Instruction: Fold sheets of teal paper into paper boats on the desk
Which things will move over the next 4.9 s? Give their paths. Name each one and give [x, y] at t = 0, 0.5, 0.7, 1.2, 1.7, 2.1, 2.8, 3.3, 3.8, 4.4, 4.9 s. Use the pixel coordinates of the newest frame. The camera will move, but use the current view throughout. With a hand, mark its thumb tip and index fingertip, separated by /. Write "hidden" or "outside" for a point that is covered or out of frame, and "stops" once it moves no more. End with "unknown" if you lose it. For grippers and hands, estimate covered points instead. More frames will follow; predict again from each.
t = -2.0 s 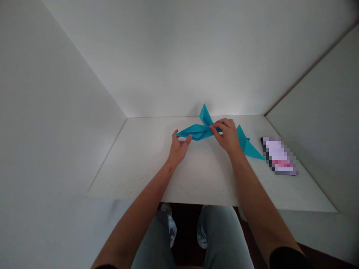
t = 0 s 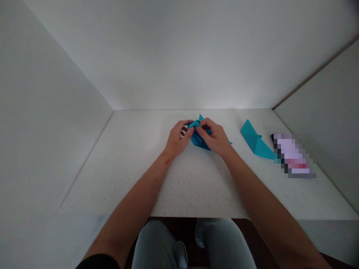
teal paper boat / sheet: [197, 136] [196, 130] [196, 129] [193, 128] [196, 128] [197, 124] [199, 129] [194, 126] [188, 121] [193, 119] [199, 120]
left hand: [194, 128]/[194, 123] [193, 128]/[194, 124] [195, 128]/[196, 126] [180, 114]/[193, 123] [186, 120]/[187, 120] [191, 131]/[193, 122] [182, 120]/[195, 123] [190, 123]/[190, 123] [198, 127]/[190, 123] [196, 127]/[192, 129] [199, 130]/[203, 128]
right hand: [195, 127]/[200, 130] [208, 117]/[210, 124] [210, 115]/[213, 123] [187, 138]/[188, 136] [202, 124]/[203, 126] [200, 128]/[198, 121] [206, 125]/[202, 120] [205, 120]/[208, 113] [193, 131]/[197, 120] [200, 124]/[202, 110] [200, 122]/[198, 118]

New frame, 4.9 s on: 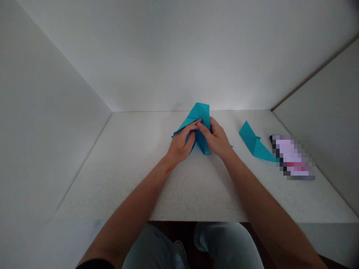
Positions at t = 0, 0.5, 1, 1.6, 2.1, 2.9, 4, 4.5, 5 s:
teal paper boat / sheet: [197, 122] [203, 124] [203, 126] [199, 129] [196, 136] [190, 127] [195, 122] [163, 153] [155, 161]
left hand: [197, 132]/[201, 129] [195, 130]/[173, 119] [190, 123]/[187, 123] [192, 127]/[189, 119] [187, 122]/[188, 123] [180, 115]/[188, 116] [171, 114]/[170, 119] [127, 150]/[123, 151] [167, 171]/[158, 154]
right hand: [198, 124]/[196, 120] [214, 114]/[208, 113] [220, 112]/[213, 111] [213, 115]/[209, 117] [205, 125]/[204, 121] [192, 142]/[202, 109] [215, 114]/[208, 119] [187, 135]/[191, 137] [176, 153]/[172, 142]

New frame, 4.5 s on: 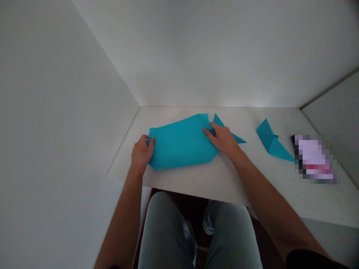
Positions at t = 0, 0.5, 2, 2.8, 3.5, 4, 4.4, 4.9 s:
teal paper boat / sheet: [181, 143] [174, 148] [168, 157] [151, 143] stops
teal paper boat: [224, 129] [224, 129] [224, 129] [220, 124] [207, 120] [205, 120] [203, 125] [209, 125]
left hand: [152, 138]/[148, 138] [183, 158]/[176, 143] [155, 167]/[151, 149] [209, 126]/[203, 115] [203, 128]/[206, 129] [199, 125]/[206, 127] [199, 120]/[191, 112] [209, 130]/[203, 111]
right hand: [203, 129]/[206, 131] [192, 143]/[189, 134] [189, 151]/[185, 148] [221, 122]/[220, 123] [226, 118]/[215, 119] [210, 125]/[213, 123] [208, 126]/[208, 124] [207, 126]/[207, 125]

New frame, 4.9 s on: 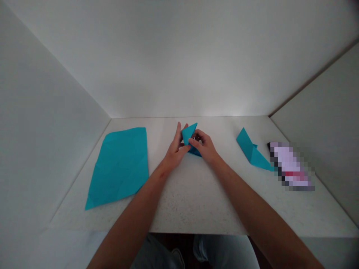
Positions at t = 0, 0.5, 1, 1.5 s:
teal paper boat: [190, 138] [189, 146] [187, 137] [194, 138]
left hand: [190, 144]/[183, 122] [184, 138]/[185, 126] [179, 132]/[179, 129] [185, 135]/[182, 132]
right hand: [188, 140]/[188, 137] [192, 133]/[192, 138] [199, 131]/[201, 137] [212, 124]/[212, 133]

